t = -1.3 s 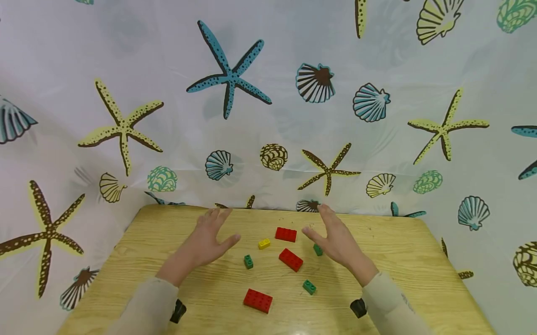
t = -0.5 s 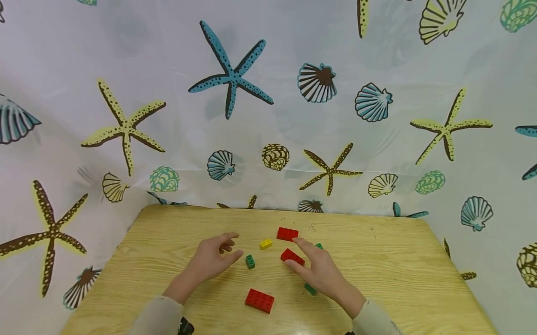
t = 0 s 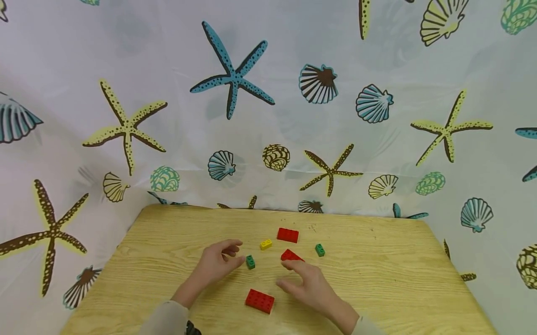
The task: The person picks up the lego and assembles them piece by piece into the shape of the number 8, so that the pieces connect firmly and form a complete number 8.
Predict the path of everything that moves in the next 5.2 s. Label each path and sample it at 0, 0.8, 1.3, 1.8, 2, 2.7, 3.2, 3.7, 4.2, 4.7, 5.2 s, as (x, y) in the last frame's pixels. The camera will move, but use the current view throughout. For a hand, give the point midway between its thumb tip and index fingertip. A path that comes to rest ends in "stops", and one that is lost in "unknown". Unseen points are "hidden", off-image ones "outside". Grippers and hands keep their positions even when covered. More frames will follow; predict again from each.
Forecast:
small green lego brick: (250, 262) (250, 262) (250, 262) (250, 262) (250, 262) (249, 259) (247, 261) (245, 264) (244, 269) (245, 276) (244, 284)
left hand: (233, 241) (237, 247) (239, 248) (241, 249) (241, 249) (241, 251) (239, 251) (236, 255) (236, 259) (237, 265) (236, 271)
right hand: (264, 260) (255, 286) (254, 291) (255, 290) (255, 290) (255, 288) stops

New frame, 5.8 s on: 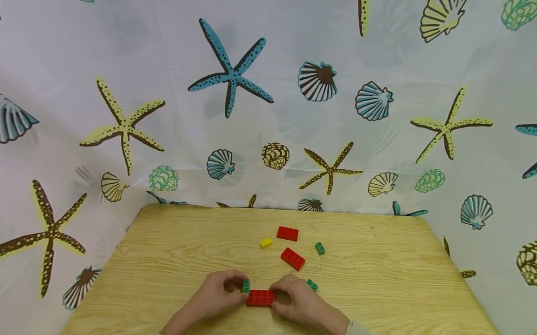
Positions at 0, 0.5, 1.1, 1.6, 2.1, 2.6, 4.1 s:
right hand: (256, 282) (257, 283) (257, 282) (257, 283) (256, 283) (256, 283) (280, 262)

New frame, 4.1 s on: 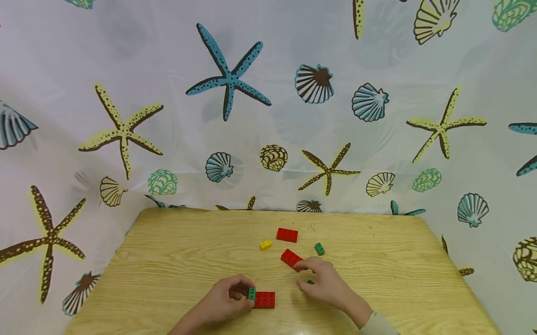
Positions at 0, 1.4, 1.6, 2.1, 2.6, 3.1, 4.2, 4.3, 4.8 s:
small green lego brick: (310, 282) (310, 282) (310, 282) (309, 286) (309, 287) (308, 285) (294, 285) (291, 286) (284, 289)
right hand: (280, 263) (294, 269) (293, 270) (290, 273) (290, 274) (289, 274) (275, 275) (273, 276) (267, 278)

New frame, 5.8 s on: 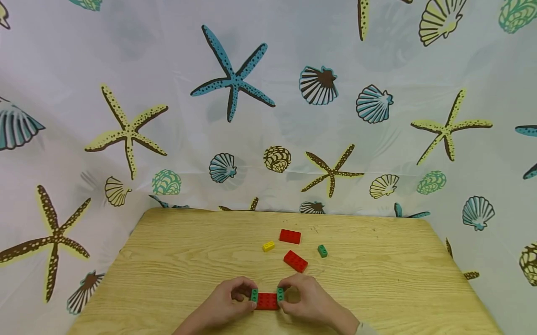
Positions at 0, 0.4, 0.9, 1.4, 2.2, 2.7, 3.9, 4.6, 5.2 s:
right hand: (263, 283) (260, 284) (259, 284) (259, 284) (259, 285) (259, 284) (259, 285) (259, 284) (272, 267)

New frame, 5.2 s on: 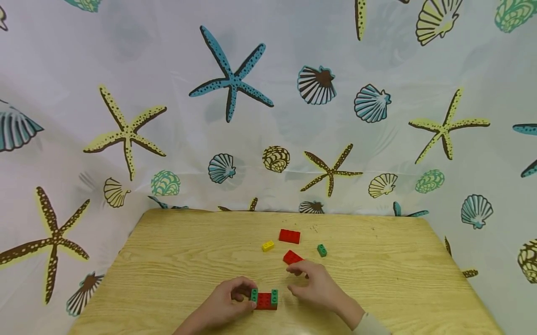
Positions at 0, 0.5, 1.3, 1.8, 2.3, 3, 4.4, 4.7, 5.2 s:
red 2x4 lego brick: (293, 258) (293, 258) (295, 260) (295, 260) (295, 261) (295, 261) (280, 271) (276, 275) (269, 285)
right hand: (271, 267) (280, 255) (283, 254) (283, 255) (283, 255) (284, 255) (272, 263) (267, 266) (263, 274)

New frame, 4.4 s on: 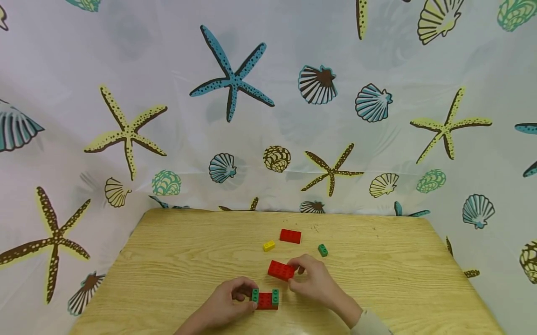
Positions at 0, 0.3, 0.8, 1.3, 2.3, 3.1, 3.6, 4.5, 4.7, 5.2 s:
red 2x4 lego brick: (281, 271) (277, 275) (270, 284) (268, 288) stops
right hand: (272, 263) (268, 266) (263, 274) (261, 278) stops

